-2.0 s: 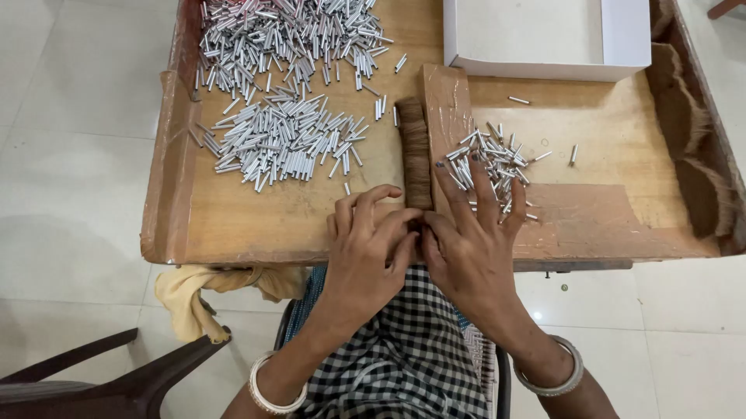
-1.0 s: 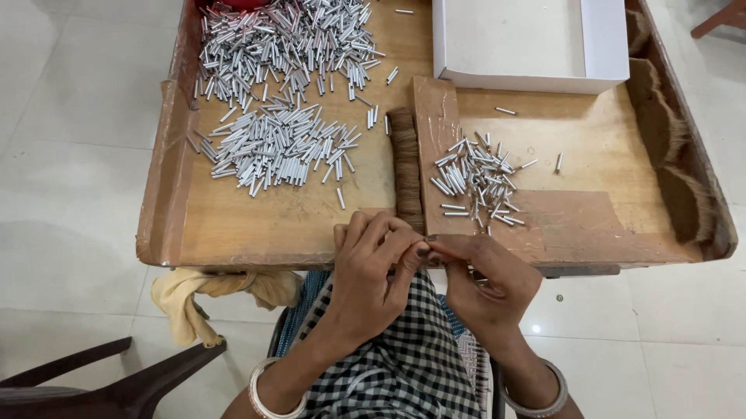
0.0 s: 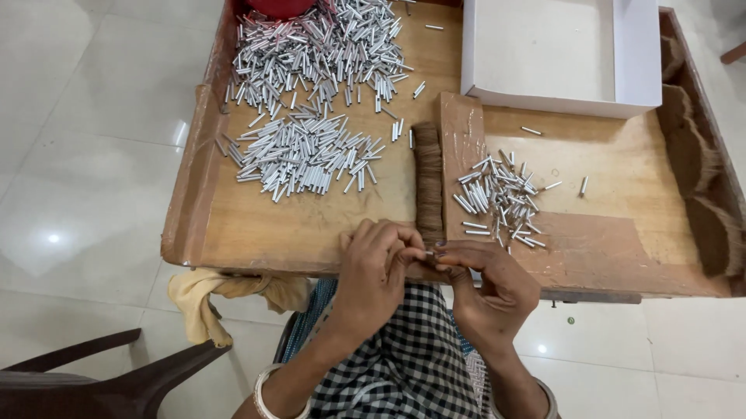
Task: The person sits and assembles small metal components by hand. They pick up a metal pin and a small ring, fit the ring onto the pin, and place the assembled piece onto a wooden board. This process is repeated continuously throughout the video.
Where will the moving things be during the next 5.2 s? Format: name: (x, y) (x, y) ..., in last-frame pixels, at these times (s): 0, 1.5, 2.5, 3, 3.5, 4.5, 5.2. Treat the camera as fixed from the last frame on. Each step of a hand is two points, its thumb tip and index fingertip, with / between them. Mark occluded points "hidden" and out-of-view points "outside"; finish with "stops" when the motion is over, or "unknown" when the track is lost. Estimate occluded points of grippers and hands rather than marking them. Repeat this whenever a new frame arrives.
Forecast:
small silver tube: (427, 254) (422, 261) (409, 257) (422, 263) (435, 267) hidden hidden
left hand: (420, 250)/(414, 249) (411, 257)/(407, 254) (403, 259)/(402, 253) (415, 258)/(412, 258) (421, 260)/(424, 261) (426, 281)/(408, 228) (422, 246)/(433, 231)
right hand: (453, 261)/(448, 252) (446, 262)/(440, 253) (416, 261)/(417, 253) (435, 258)/(434, 254) (450, 272)/(447, 265) (438, 245)/(441, 237) (450, 260)/(453, 251)

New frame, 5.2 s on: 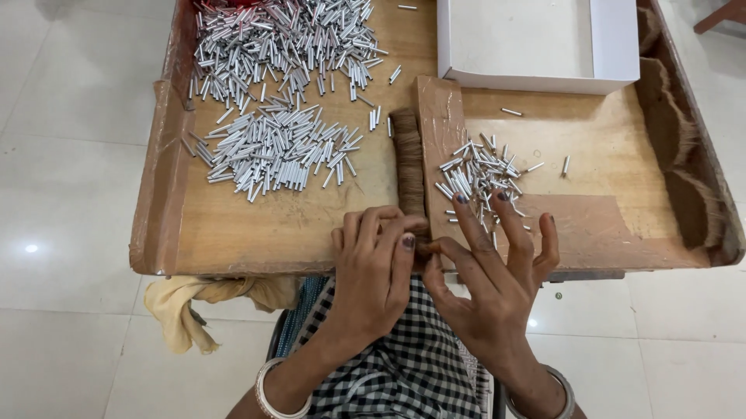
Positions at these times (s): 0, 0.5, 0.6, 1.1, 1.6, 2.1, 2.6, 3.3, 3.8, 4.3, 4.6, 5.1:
small silver tube: hidden hidden hidden hidden (419, 257) (413, 252) (411, 251) (410, 255) (438, 258) hidden hidden hidden
brown paper slip: (423, 249) (427, 255) (423, 257) (440, 250) (429, 258) (423, 255) hidden hidden hidden hidden hidden hidden
brown paper slip: hidden hidden hidden hidden hidden hidden hidden hidden hidden hidden (415, 244) (427, 260)
left hand: (408, 241)/(418, 224) (411, 253)/(421, 252) (414, 262)/(414, 255) (336, 187)/(327, 179) (417, 254)/(405, 254) (398, 246)/(398, 247) (397, 246)/(394, 247) (387, 257)/(398, 251) (405, 271)/(404, 244) (402, 256)/(402, 232) (408, 253)/(407, 239) (420, 260)/(417, 256)
right hand: (437, 253)/(439, 244) (449, 251)/(444, 246) (447, 247)/(442, 244) (459, 249)/(448, 239) (435, 253)/(437, 248) (446, 249)/(439, 243) (432, 254)/(426, 236) (424, 258)/(434, 243) (460, 255)/(454, 258) (418, 248)/(421, 239) (425, 252)/(428, 243) (431, 268)/(437, 244)

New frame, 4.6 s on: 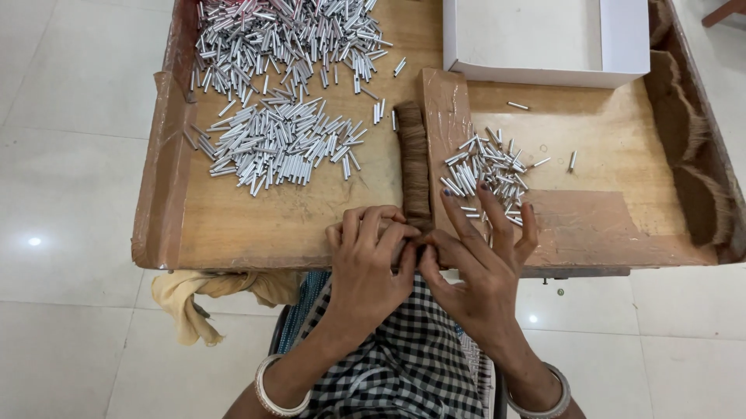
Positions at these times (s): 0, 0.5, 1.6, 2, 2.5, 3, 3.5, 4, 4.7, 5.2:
small silver tube: hidden hidden (332, 196) (410, 264) (414, 259) (414, 255) (408, 257) (420, 283) hidden hidden
brown paper slip: (420, 239) (432, 254) (426, 257) (423, 267) (422, 261) hidden hidden hidden hidden hidden
left hand: (412, 248)/(411, 233) (424, 254)/(422, 250) (319, 199)/(316, 198) (400, 261)/(399, 258) (398, 255)/(401, 250) (397, 254)/(397, 245) (389, 253)/(391, 252) (406, 275)/(405, 274) (386, 238)/(397, 191) (409, 246)/(409, 231)
right hand: (429, 246)/(433, 238) (436, 263)/(442, 238) (445, 253)/(434, 248) (431, 259)/(431, 255) (436, 262)/(433, 250) (429, 257)/(425, 237) (429, 284)/(428, 266) (435, 273)/(432, 278) (427, 251)/(431, 243) (420, 245)/(427, 238)

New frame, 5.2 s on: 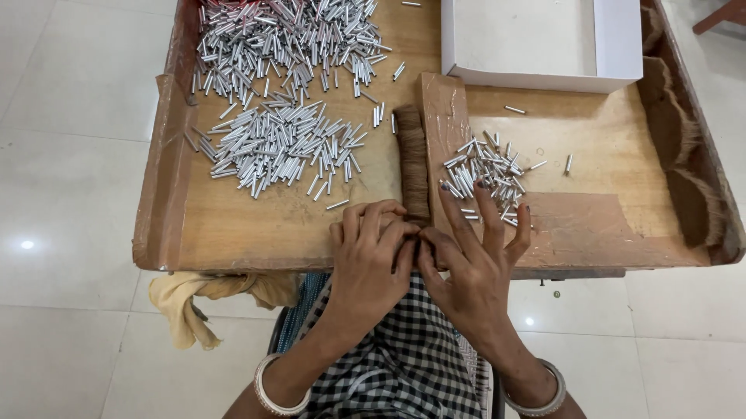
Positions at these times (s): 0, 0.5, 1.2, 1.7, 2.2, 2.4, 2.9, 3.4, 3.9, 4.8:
small silver tube: (337, 205) (337, 205) (337, 205) (412, 261) (408, 259) (409, 257) (409, 255) (421, 276) hidden hidden
brown paper slip: (418, 234) (435, 253) (416, 270) (424, 264) (419, 263) (420, 261) hidden hidden hidden hidden
left hand: (411, 243)/(411, 229) (426, 251)/(421, 241) (411, 273)/(410, 267) (403, 259)/(399, 257) (394, 254)/(394, 257) (395, 253)/(394, 253) (390, 251)/(391, 252) (405, 273)/(405, 275) (403, 249)/(405, 218) (427, 261)/(423, 255)
right hand: (422, 243)/(429, 236) (443, 257)/(453, 235) (438, 262)/(434, 261) (430, 261)/(431, 254) (439, 259)/(429, 253) (435, 260)/(426, 245) (425, 264)/(426, 233) (446, 269)/(435, 276) (426, 243)/(430, 236) (439, 266)/(439, 249)

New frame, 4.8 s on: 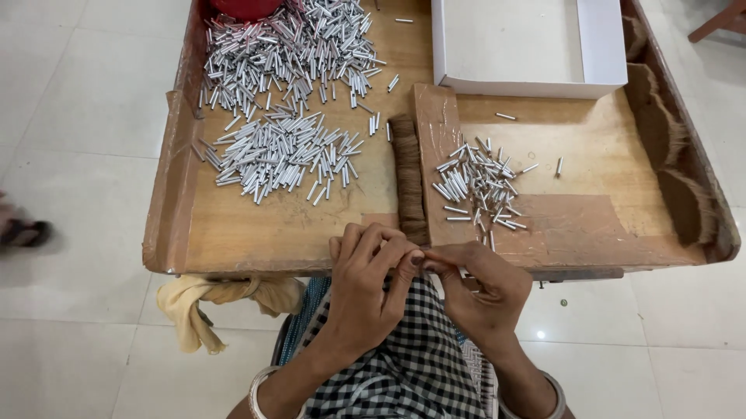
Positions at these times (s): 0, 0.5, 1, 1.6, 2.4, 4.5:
small silver tube: hidden hidden (396, 248) (406, 257) (371, 263) (384, 269)
brown paper slip: (424, 255) (420, 268) (409, 250) (416, 259) hidden hidden
left hand: (415, 257)/(412, 252) (409, 266)/(409, 261) (384, 243)/(379, 244) (386, 255)/(392, 252) (361, 268)/(368, 255) (365, 261)/(364, 260)
right hand: (428, 263)/(427, 245) (435, 262)/(429, 256) (429, 256)/(424, 248) (439, 255)/(427, 246) (390, 252)/(383, 255) (421, 273)/(414, 270)

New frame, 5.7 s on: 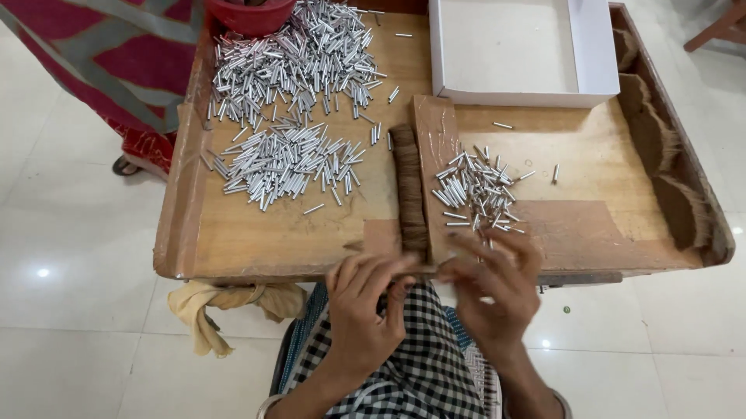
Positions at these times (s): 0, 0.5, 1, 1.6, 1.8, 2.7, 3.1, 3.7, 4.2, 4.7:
brown paper slip: hidden hidden (427, 260) (423, 264) (414, 270) (415, 266) (408, 263) hidden hidden hidden
left hand: (403, 278)/(398, 255) (408, 261)/(405, 233) (409, 248)/(415, 230) (415, 263)/(419, 263) (410, 269)/(409, 267) (399, 259)/(392, 260) (390, 255)/(384, 255) (384, 254)/(380, 255) (390, 261)/(386, 266) (405, 275)/(389, 234)
right hand: (446, 263)/(447, 265) (422, 252)/(425, 241) (437, 260)/(441, 250) (446, 259)/(443, 252) (435, 263)/(431, 256) (419, 260)/(421, 256) (425, 259)/(417, 252) (415, 262)/(407, 240) (425, 265)/(420, 260) (442, 241)/(446, 233)

